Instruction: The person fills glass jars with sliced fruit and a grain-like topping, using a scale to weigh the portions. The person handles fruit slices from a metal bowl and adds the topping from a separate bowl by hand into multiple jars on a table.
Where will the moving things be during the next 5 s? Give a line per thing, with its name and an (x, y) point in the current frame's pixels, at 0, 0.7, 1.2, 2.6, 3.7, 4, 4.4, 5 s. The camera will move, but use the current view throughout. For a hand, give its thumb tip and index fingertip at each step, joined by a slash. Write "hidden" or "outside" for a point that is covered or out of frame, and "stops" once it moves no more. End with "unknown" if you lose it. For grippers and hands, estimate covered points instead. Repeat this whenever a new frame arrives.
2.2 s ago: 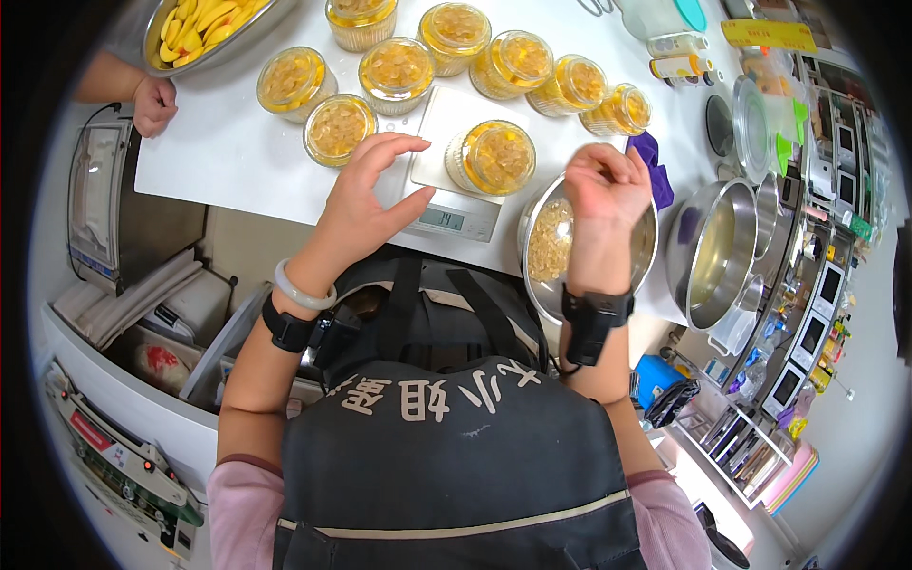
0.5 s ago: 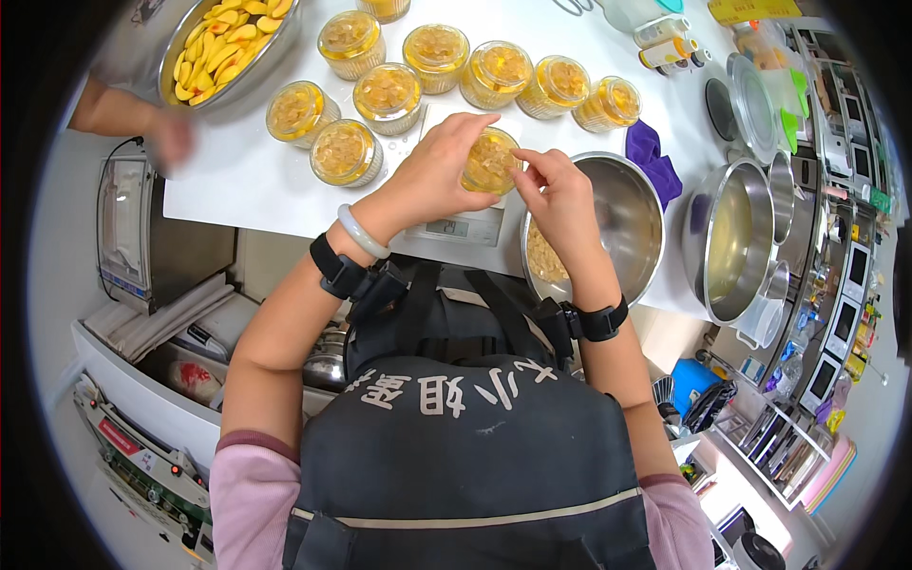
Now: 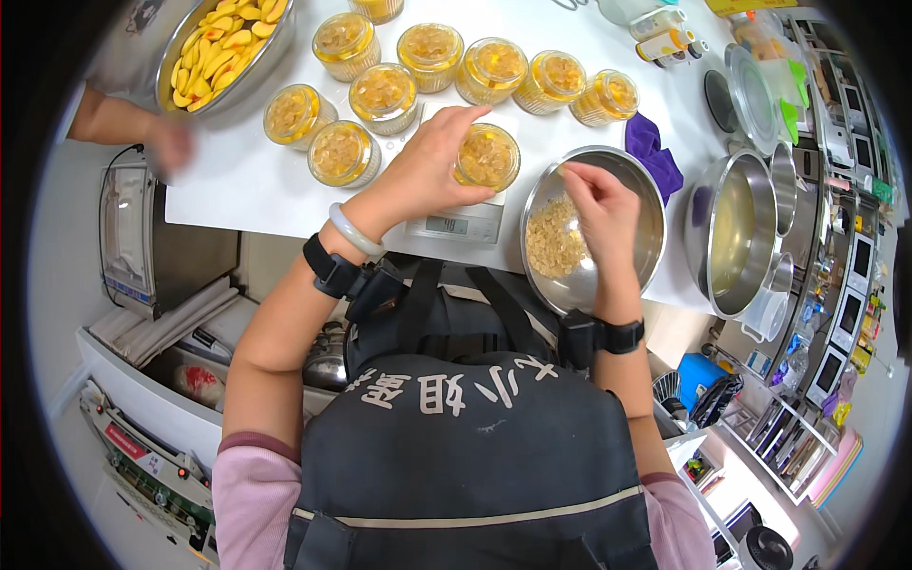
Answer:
glass jar of fruit with topping: (484, 157) (494, 159) (483, 173) (272, 181) stops
glass jar of peach slices: (376, 6) (376, 6) (376, 6) (376, 6) outside (445, 56) (464, 167) (456, 149)
left hand: (488, 190)/(492, 109) (506, 199)/(520, 104) (477, 204)/(492, 133) (284, 145)/(243, 92) outside (444, 90)/(469, 17) (462, 198)/(492, 147) (449, 184)/(481, 126)
right hand: (566, 177)/(566, 168) (586, 263)/(592, 238) (570, 248)/(580, 231) (569, 249)/(576, 225) (568, 247)/(573, 221) (568, 236)/(572, 210) (573, 242)/(586, 214) (529, 248)/(558, 194)

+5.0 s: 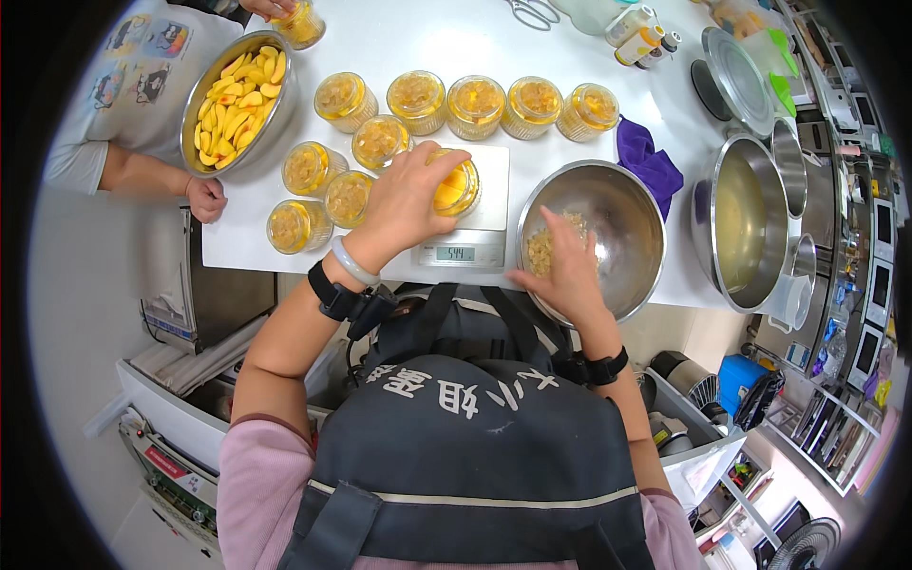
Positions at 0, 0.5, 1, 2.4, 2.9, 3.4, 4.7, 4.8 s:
yellow peach slice: hidden hidden hidden hidden hidden hidden (301, 113) (366, 127)
left hand: (446, 215)/(466, 159) (442, 223)/(461, 167) (454, 219)/(480, 171) (223, 158)/(214, 142) (250, 141)/(252, 130) (222, 126)/(218, 113) (324, 116)/(329, 99) (383, 132)/(391, 119)
right hand: (532, 265)/(551, 211) (554, 256)/(568, 217) (592, 247)/(609, 215) (604, 253)/(613, 237) (603, 253)/(613, 239) (598, 251)/(608, 236) (585, 236)/(601, 214) (576, 235)/(591, 212)

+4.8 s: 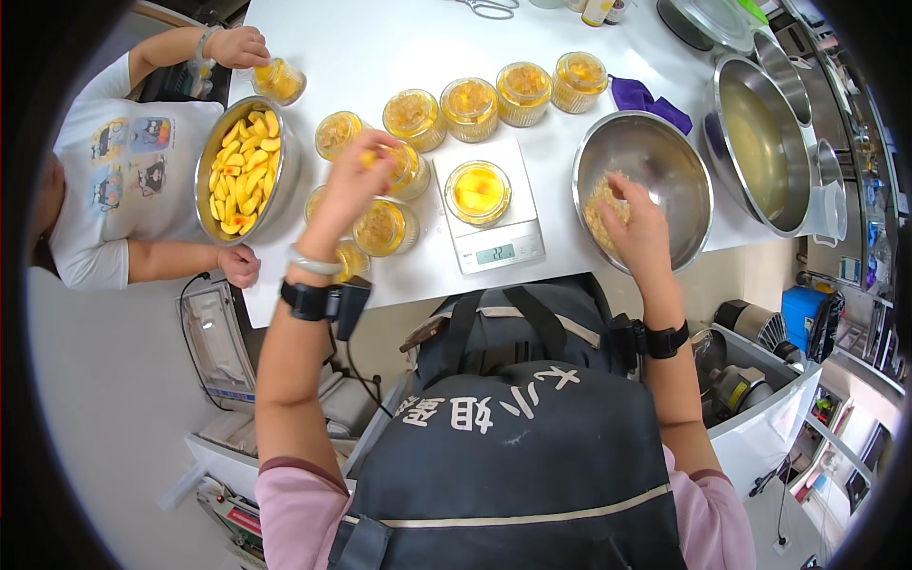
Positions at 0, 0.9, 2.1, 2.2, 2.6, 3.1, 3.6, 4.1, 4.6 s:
glass jar of peach slices: (477, 192) (456, 191) (435, 239) (439, 241) (431, 240) (271, 288) (286, 282) (293, 269) (289, 266)
nearly empty ribbed glass jar: hidden hidden hidden hidden hidden hidden hidden (300, 38) (317, 50)
yellow peach slice: (370, 158) (385, 216) (386, 258) (388, 261) (377, 265) (261, 348) (275, 316) (275, 290) (271, 213)
left hand: (388, 159)/(392, 145) (407, 194)/(413, 195) (408, 252)/(408, 238) (408, 254)/(407, 239) (399, 255)/(398, 245) (252, 320)/(259, 310) (276, 296)/(282, 296) (280, 278)/(285, 284) (304, 92)/(305, 78)
right hand: (604, 205)/(611, 178) (527, 251)/(547, 248) (534, 246)/(556, 259) (535, 247)/(557, 260) (532, 244)/(557, 260) (538, 245)/(559, 257) (544, 242)/(565, 255) (540, 247)/(562, 247) (526, 245)/(545, 213)

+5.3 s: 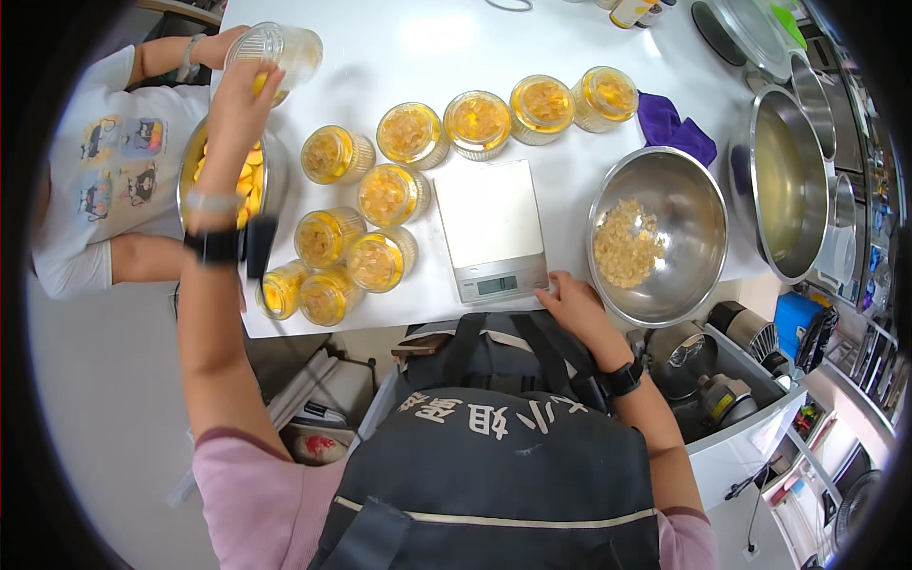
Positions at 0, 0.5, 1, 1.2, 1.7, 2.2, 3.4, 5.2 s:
nearly empty ribbed glass jar: (278, 57) (489, 225) (489, 231) (489, 231) (489, 231) (489, 231) (489, 231) (329, 54)
yellow peach slice: (262, 84) (326, 170) (416, 280) (393, 290) (396, 293) (409, 288) (464, 265) hidden
left hand: (283, 76)/(275, 72) (486, 264)/(484, 255) (442, 273)/(437, 251) (420, 278)/(412, 257) (420, 280)/(413, 260) (432, 277)/(425, 256) (488, 264)/(479, 240) (360, 65)/(344, 64)
right hand: (537, 293)/(554, 278) (532, 279)/(552, 268) (532, 272)/(556, 278) (530, 268)/(557, 280) (532, 269)/(562, 285) (531, 270)/(561, 288) (649, 257)/(648, 279) (631, 261)/(642, 259)

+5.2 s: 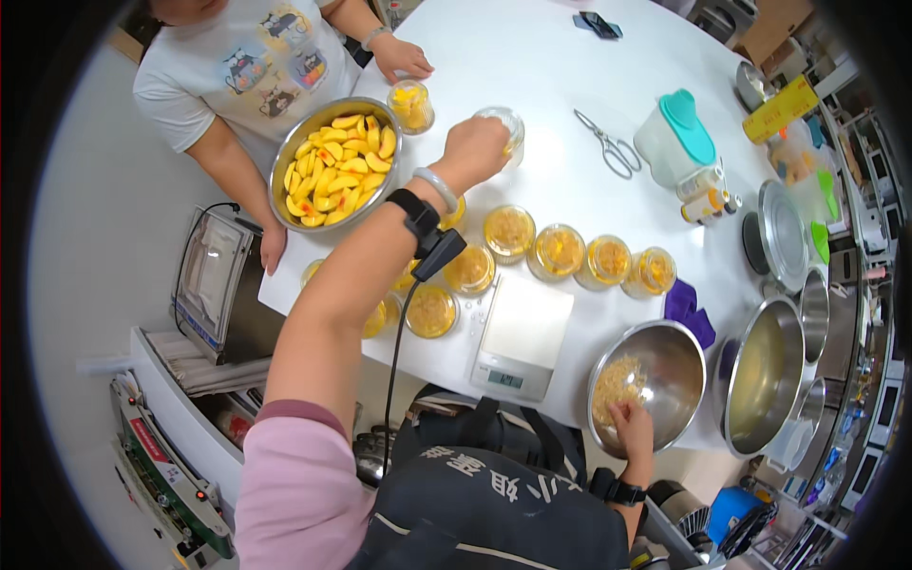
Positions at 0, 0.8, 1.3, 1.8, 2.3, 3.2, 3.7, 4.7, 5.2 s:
glass jar of peach slices: (315, 274) (315, 274) (330, 280) (455, 311) (524, 325) (541, 340) (541, 340) (527, 334) (534, 334)
nearly empty ribbed glass jar: (499, 135) (479, 165) stops
yellow peach slice: hidden (293, 226) (296, 287) (388, 293) (501, 307) (536, 318) (544, 325) (537, 338) (538, 330)
left hand: (512, 159)/(501, 149) (320, 222)/(311, 222) (309, 286)/(312, 282) (410, 306)/(418, 278) (510, 321)/(507, 301) (536, 332)/(555, 306) (534, 341)/(566, 334) (522, 364)/(528, 295) (530, 367)/(539, 299)
right hand: (614, 406)/(622, 408) (619, 398)/(625, 400) (616, 394)/(625, 393) (609, 391)/(618, 391) (608, 396)/(617, 397) (613, 398)/(621, 396) (629, 402)/(637, 386) (562, 344)/(569, 324) (537, 346)/(551, 332)

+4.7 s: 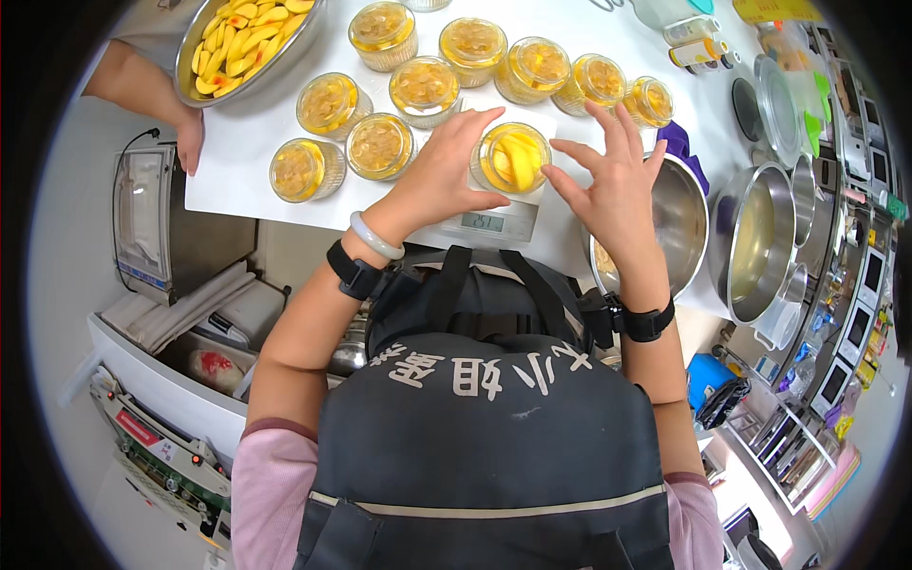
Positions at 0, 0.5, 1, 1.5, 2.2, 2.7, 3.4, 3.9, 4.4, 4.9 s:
glass jar of peach slices: (510, 158) (517, 161) (516, 159) (516, 160) (511, 161) (496, 165) (223, 224) (257, 185) (263, 171) (260, 166)
glass jar of peach slices: outside outside outside outside outside outside outside outside outside (510, 131)
yellow peach slice: (522, 165) (520, 157) (519, 158) (515, 159) (511, 158) (496, 171) hidden hidden hidden hidden
left hand: (505, 200)/(505, 112) (513, 205)/(518, 120) (518, 205)/(519, 124) (521, 204)/(517, 123) (515, 199)/(513, 124) (509, 216)/(496, 125) (255, 239)/(195, 209) (275, 207)/(244, 165) (282, 193)/(249, 147) (278, 189)/(233, 145)
right hand: (555, 171)/(562, 146) (521, 177)/(536, 160) (521, 173)/(529, 155) (521, 175)/(535, 165) (510, 172)/(522, 160) (539, 160)/(558, 136) (539, 100)/(543, 66) (466, 1)/outside outside (539, 176)/(557, 159)

